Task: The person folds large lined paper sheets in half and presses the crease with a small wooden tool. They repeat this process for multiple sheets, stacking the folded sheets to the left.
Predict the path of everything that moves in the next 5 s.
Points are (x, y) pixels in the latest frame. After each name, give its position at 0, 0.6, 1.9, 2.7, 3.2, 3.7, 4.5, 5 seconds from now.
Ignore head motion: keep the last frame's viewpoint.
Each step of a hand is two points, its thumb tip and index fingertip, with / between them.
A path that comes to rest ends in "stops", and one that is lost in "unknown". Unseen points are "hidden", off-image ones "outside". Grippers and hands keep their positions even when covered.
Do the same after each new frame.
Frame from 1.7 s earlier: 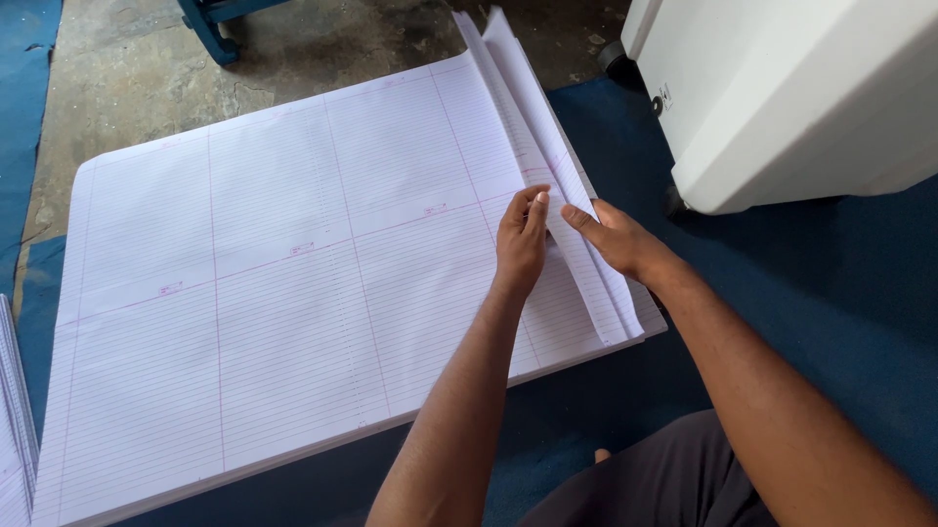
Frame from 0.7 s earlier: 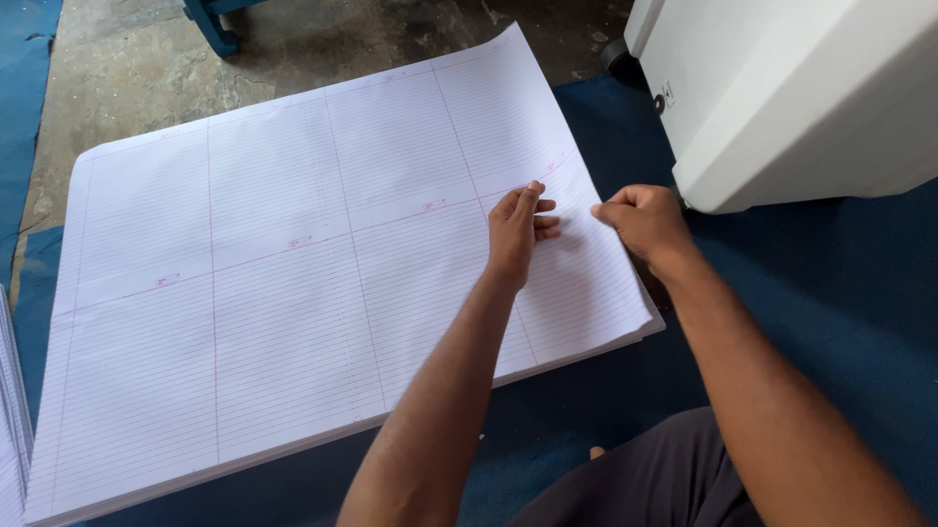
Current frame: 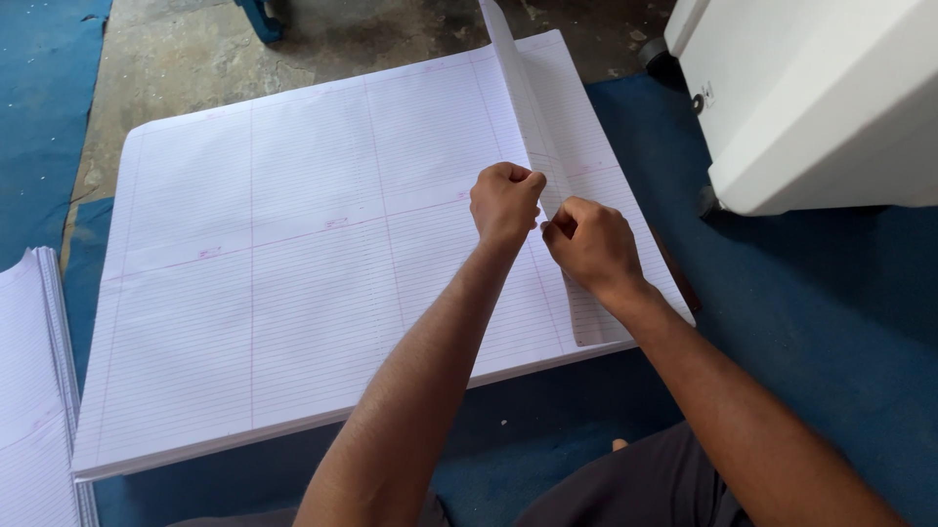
large lined paper sheets: (384, 220) (394, 226) (303, 244) (259, 248) (254, 252) (255, 250) (264, 251) (255, 249)
left hand: (536, 179)/(533, 188) (423, 202)/(422, 210) (223, 270)/(217, 273) (140, 282)/(137, 286) (131, 285)/(128, 289) (131, 287)/(131, 293) (132, 290)/(128, 289) (318, 281)/(296, 243)
right hand: (545, 225)/(558, 236) (512, 246)/(533, 221) (383, 288)/(413, 234) (347, 288)/(369, 231) (344, 290)/(366, 234) (347, 255)/(369, 217) (358, 264)/(364, 218) (356, 261)/(364, 205)

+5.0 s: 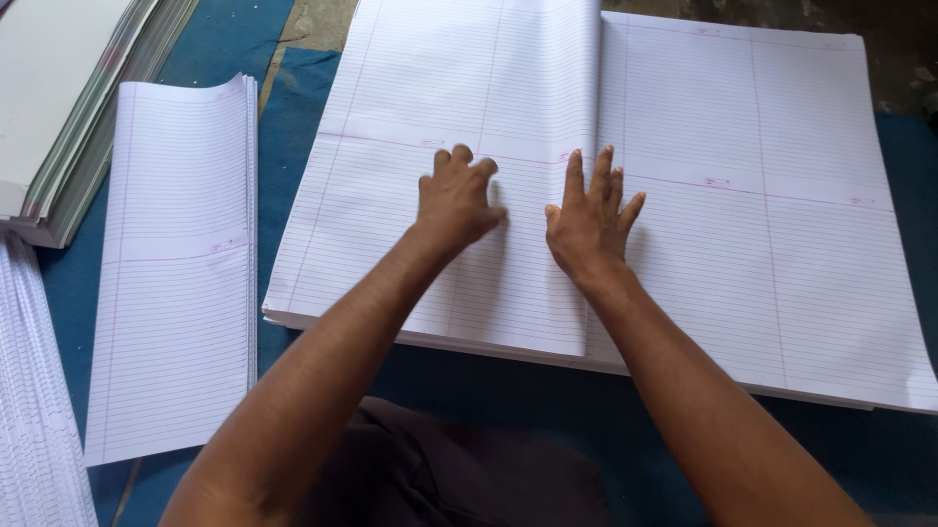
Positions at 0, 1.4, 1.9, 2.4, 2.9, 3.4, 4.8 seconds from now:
small dark wooden tool: hidden hidden hidden (863, 322) (910, 242) (670, 242) (571, 221)
left hand: (501, 216)/(491, 170) (509, 262)/(507, 171) stops
right hand: (547, 209)/(579, 154) (799, 237)/(817, 217) (872, 300)/(885, 287) (851, 335)/(867, 322) (909, 277)/(932, 261) (699, 258)/(684, 221) (598, 243)/(577, 209)

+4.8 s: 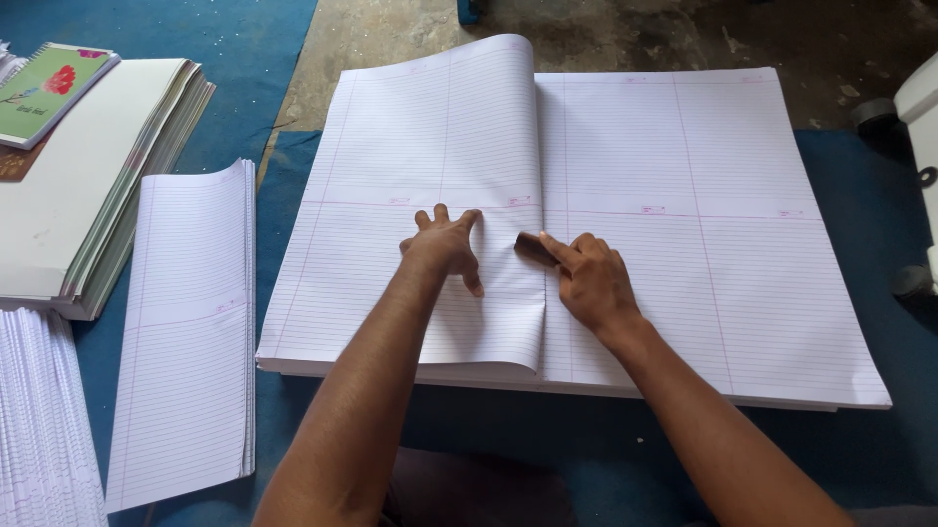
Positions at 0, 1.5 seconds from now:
small dark wooden tool: (538, 250) (538, 136)
right hand: (564, 268)/(542, 238) (550, 151)/(546, 123)

